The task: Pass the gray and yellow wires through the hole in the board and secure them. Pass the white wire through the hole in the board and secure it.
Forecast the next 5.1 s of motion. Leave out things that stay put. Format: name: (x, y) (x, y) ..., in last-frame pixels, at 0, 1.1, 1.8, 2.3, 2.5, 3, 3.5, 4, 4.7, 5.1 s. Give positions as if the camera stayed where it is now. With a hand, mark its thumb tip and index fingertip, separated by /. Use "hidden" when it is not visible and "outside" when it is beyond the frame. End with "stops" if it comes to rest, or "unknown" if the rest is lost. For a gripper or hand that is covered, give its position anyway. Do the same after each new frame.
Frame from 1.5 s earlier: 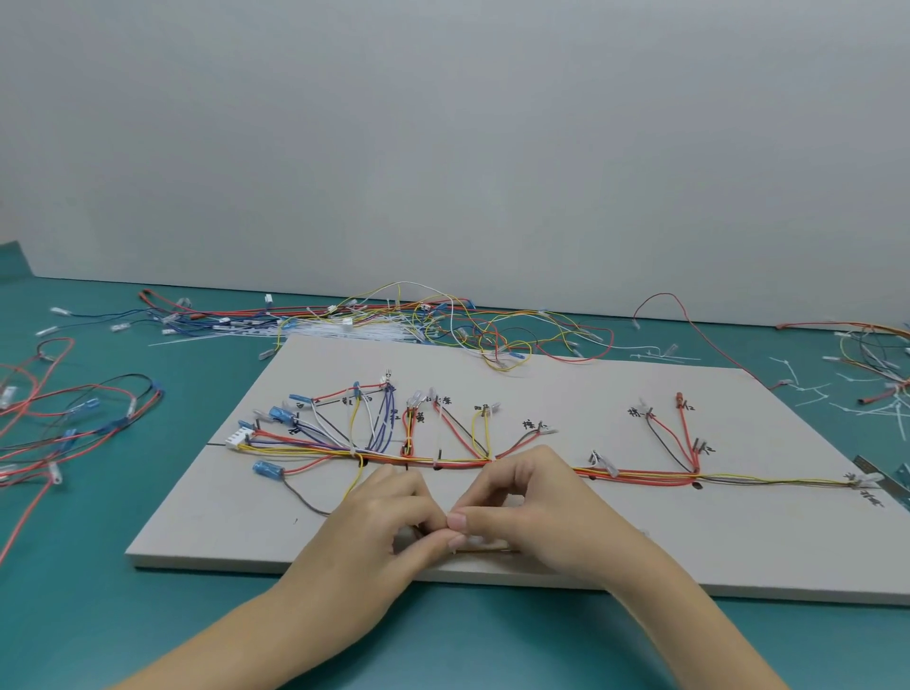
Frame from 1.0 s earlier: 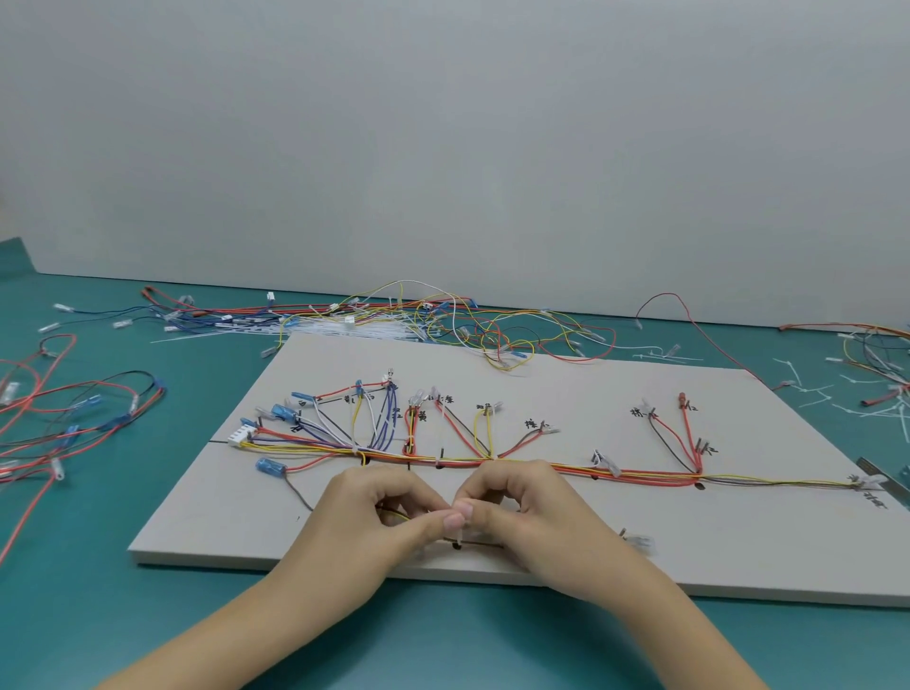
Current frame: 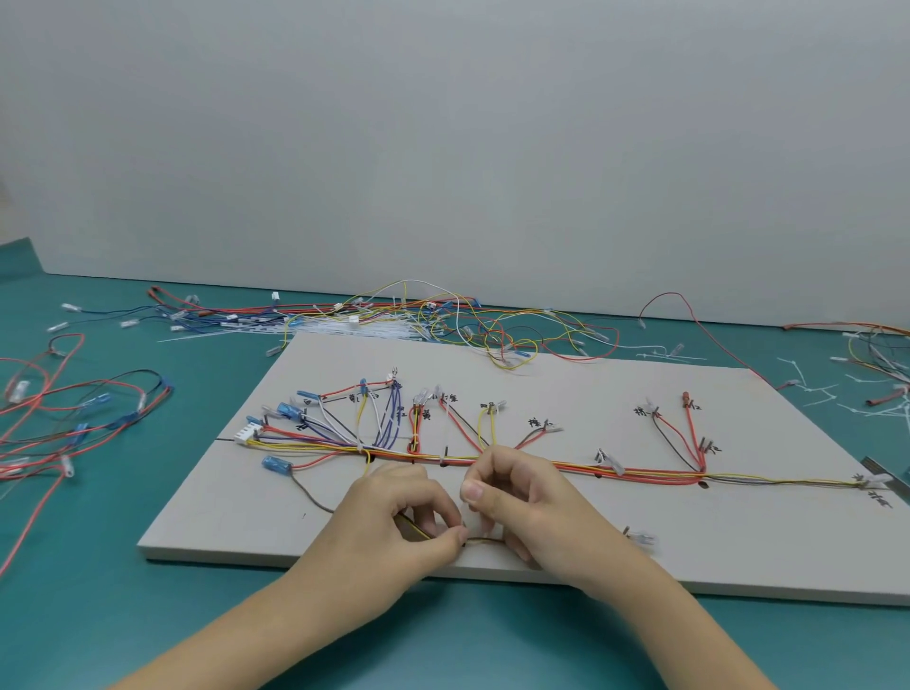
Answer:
white zip tie: hidden hidden hidden hidden hidden hidden hidden (348, 308) (485, 327) (516, 378)
left hand: (468, 535)/(460, 532) (468, 531)/(463, 531) (469, 540)/(467, 535) (467, 542)/(465, 538) (482, 546)/(481, 493) (356, 337)/(349, 343) (360, 335)/(343, 346) (335, 307)/(346, 305) (486, 318)/(487, 297) (504, 344)/(511, 345)
right hand: (464, 483)/(471, 498) (465, 464)/(468, 480) (489, 441)/(483, 461) (480, 448)/(472, 472) (526, 423)/(487, 431) (529, 453)/(501, 442) (521, 459)/(494, 450) (518, 462)/(490, 457) (536, 376)/(532, 356) (531, 400)/(522, 395)

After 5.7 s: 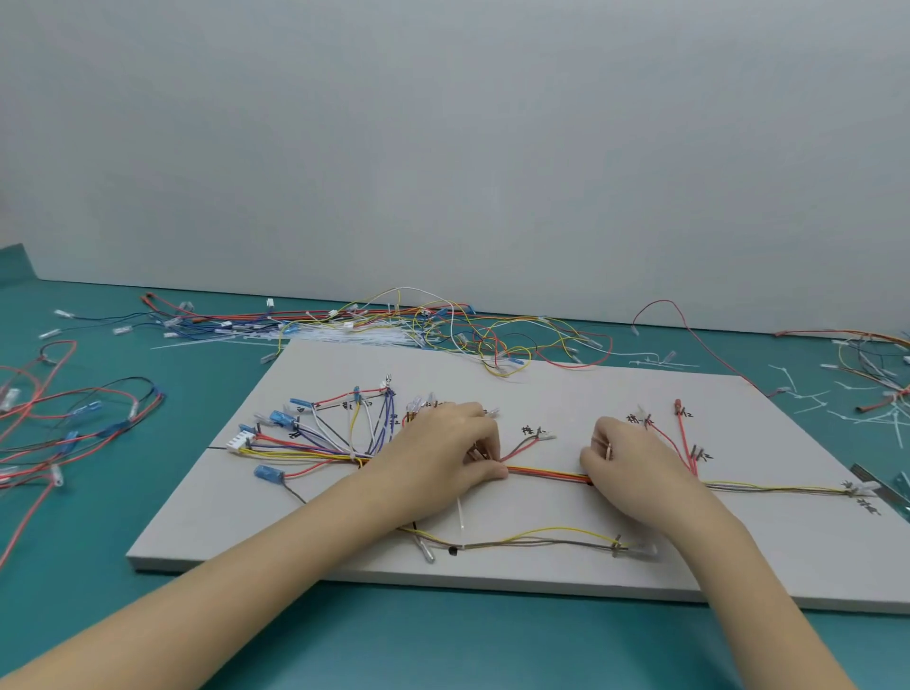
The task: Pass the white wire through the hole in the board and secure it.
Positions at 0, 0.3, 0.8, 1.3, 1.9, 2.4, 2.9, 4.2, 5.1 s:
white board with wire harness: (519, 455) (519, 456) (517, 455) (467, 463) (465, 463) (466, 464) (463, 453) stops
white zip tie: (556, 419) (575, 432) (574, 433) hidden hidden (578, 406) hidden (508, 472) (511, 457)
left hand: (511, 466)/(497, 458) (511, 462)/(497, 458) (509, 456)/(497, 454) (428, 469)/(415, 468) (501, 495)/(484, 447) (530, 483)/(520, 482) (534, 465)/(527, 454) (522, 410)/(528, 420) (525, 425)/(526, 434)
right hand: (591, 448)/(601, 461) (592, 442)/(599, 460) (590, 442)/(599, 461) (511, 451)/(522, 470) (587, 414)/(595, 431) (593, 418)/(599, 428) (597, 376)/(594, 397) (509, 398)/(502, 402) (523, 390)/(516, 400)

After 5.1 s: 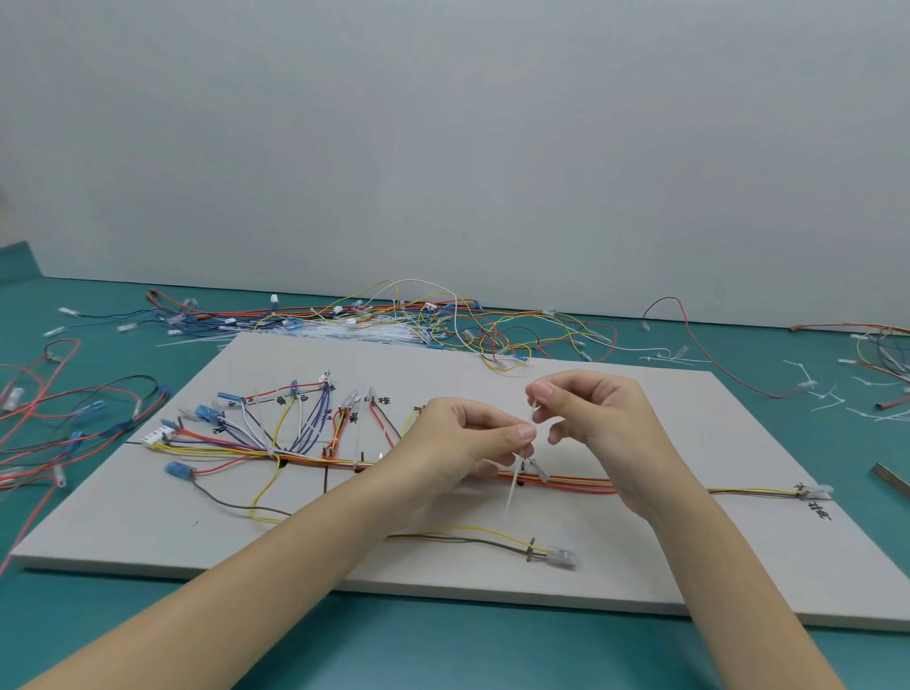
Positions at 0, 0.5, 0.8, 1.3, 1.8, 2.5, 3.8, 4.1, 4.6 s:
white zip tie: (520, 458) (506, 465) (494, 459) (545, 401) (512, 438) (507, 442) (517, 448) stops
left hand: (535, 426)/(536, 434) (528, 429)/(527, 434) (520, 429)/(522, 432) (495, 469)/(495, 467) (489, 453)/(490, 445) (515, 484)/(526, 484) (520, 431)/(530, 453) (527, 460)/(535, 457) (521, 447)/(528, 449)
right hand: (533, 390)/(525, 400) (538, 399)/(521, 402) (529, 405)/(514, 408) (569, 356)/(560, 355) (530, 392)/(521, 393) (505, 427)/(501, 433) (514, 429)/(508, 435) stops

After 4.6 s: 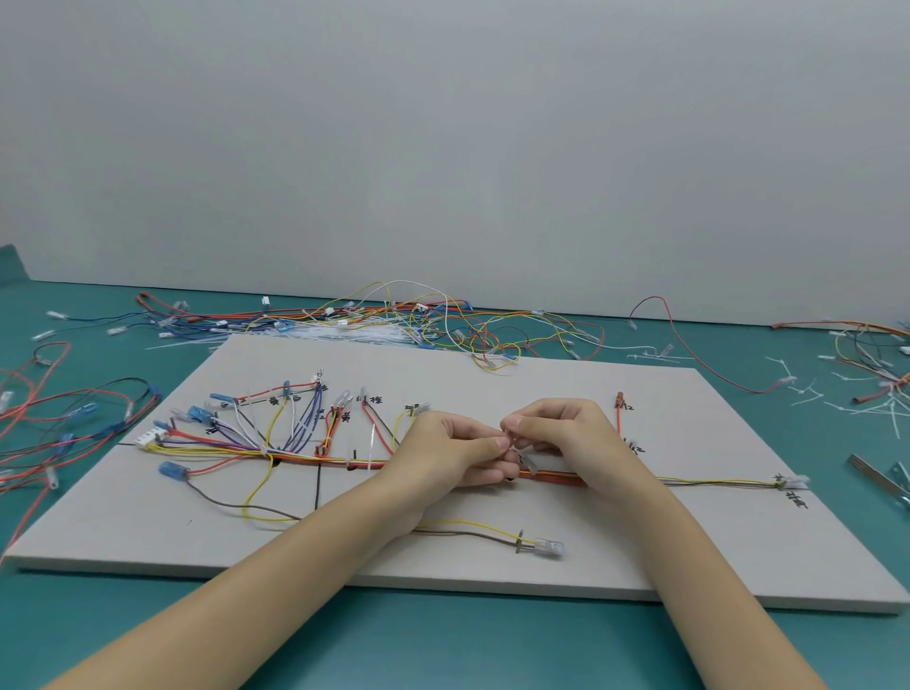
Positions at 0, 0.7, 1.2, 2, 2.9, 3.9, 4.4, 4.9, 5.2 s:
left hand: (510, 443)/(517, 444) (504, 435)/(481, 423) (498, 439)/(471, 427) (509, 444)/(503, 439) (508, 444)/(507, 451) (510, 451)/(506, 463) (515, 457)/(504, 458) (473, 313)/(468, 332) (358, 321)/(349, 344)
right hand: (505, 426)/(503, 429) (501, 428)/(500, 434) (500, 428)/(498, 435) (505, 435)/(502, 448) (510, 422)/(514, 435) (504, 429)/(510, 434) (502, 433)/(508, 438) (555, 369)/(538, 383) (529, 394)/(523, 418)

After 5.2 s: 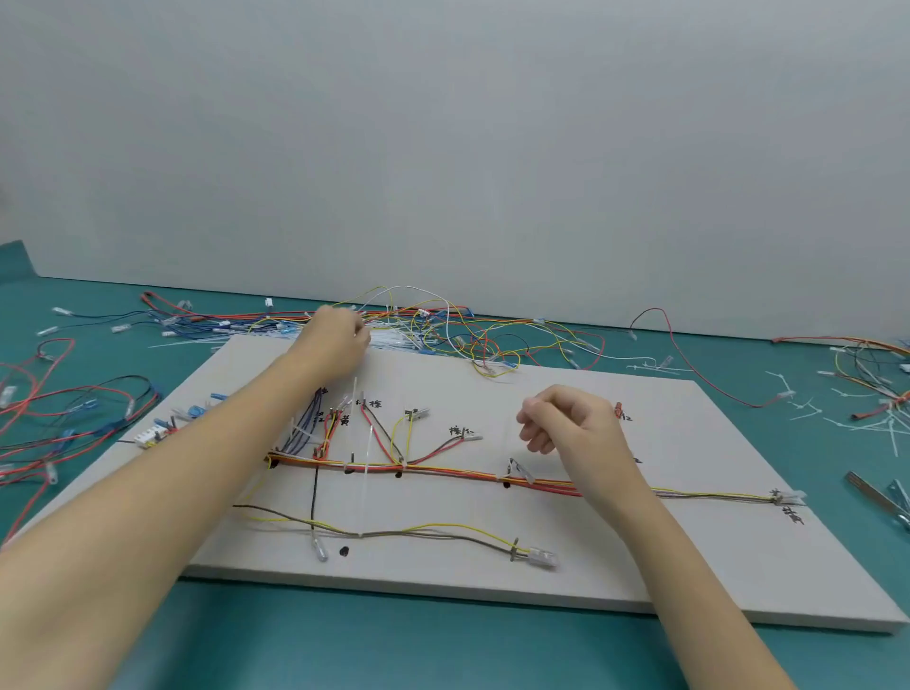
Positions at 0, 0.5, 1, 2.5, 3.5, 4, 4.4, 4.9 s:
white board with wire harness: (456, 458) (456, 458) (456, 458) (456, 458) (456, 458) (457, 457) (456, 458) (419, 459)
white zip tie: hidden hidden (361, 312) (500, 301) (631, 412) (610, 409) (602, 408) (591, 406)
left hand: (359, 325)/(350, 347) (386, 346)/(351, 362) (334, 340)/(332, 337) (491, 328)/(457, 303) (526, 453)/(505, 418) (532, 465)/(528, 462) (528, 463)/(526, 470) (488, 464)/(496, 474)
right hand: (527, 401)/(521, 426) (519, 413)/(513, 433) (513, 422)/(510, 440) (559, 360)/(546, 376) (617, 369)/(612, 373) (600, 399)/(594, 423) (588, 409)/(598, 430) (559, 403)/(566, 424)

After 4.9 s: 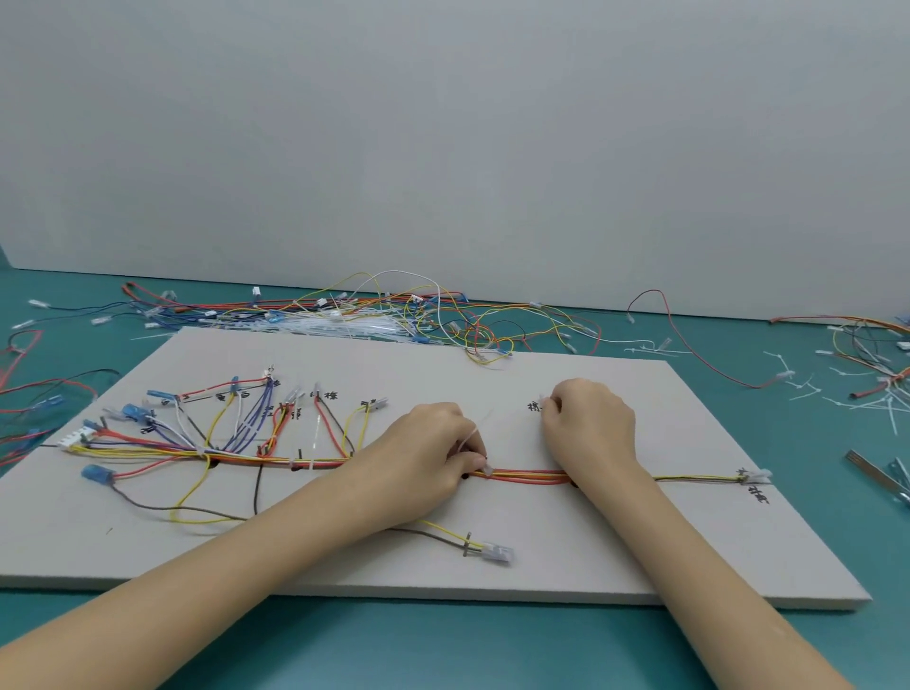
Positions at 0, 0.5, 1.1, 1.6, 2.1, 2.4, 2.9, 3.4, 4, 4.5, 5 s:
white zip tie: (589, 391) (576, 390) (528, 429) (524, 454) (572, 387) (575, 396) (567, 397) (540, 426) (545, 433) (550, 433) hidden
left hand: (485, 453)/(493, 462) (505, 399)/(497, 350) (539, 433)/(545, 435) (536, 433)/(535, 440) (532, 450)/(535, 438) (533, 462)/(528, 462) (532, 447)/(518, 442) (535, 454)/(527, 445) (571, 492)/(560, 472) (585, 512)/(556, 490) (578, 445)/(566, 462)
right hand: (557, 388)/(564, 410) (564, 342)/(548, 354) (525, 364)/(502, 377) (516, 381)/(505, 392) (583, 365)/(577, 365) (595, 370)/(591, 367) (592, 369)/(587, 370) (547, 413)/(546, 411) (547, 428)/(541, 422) (553, 431)/(541, 425) (562, 429)/(546, 428)

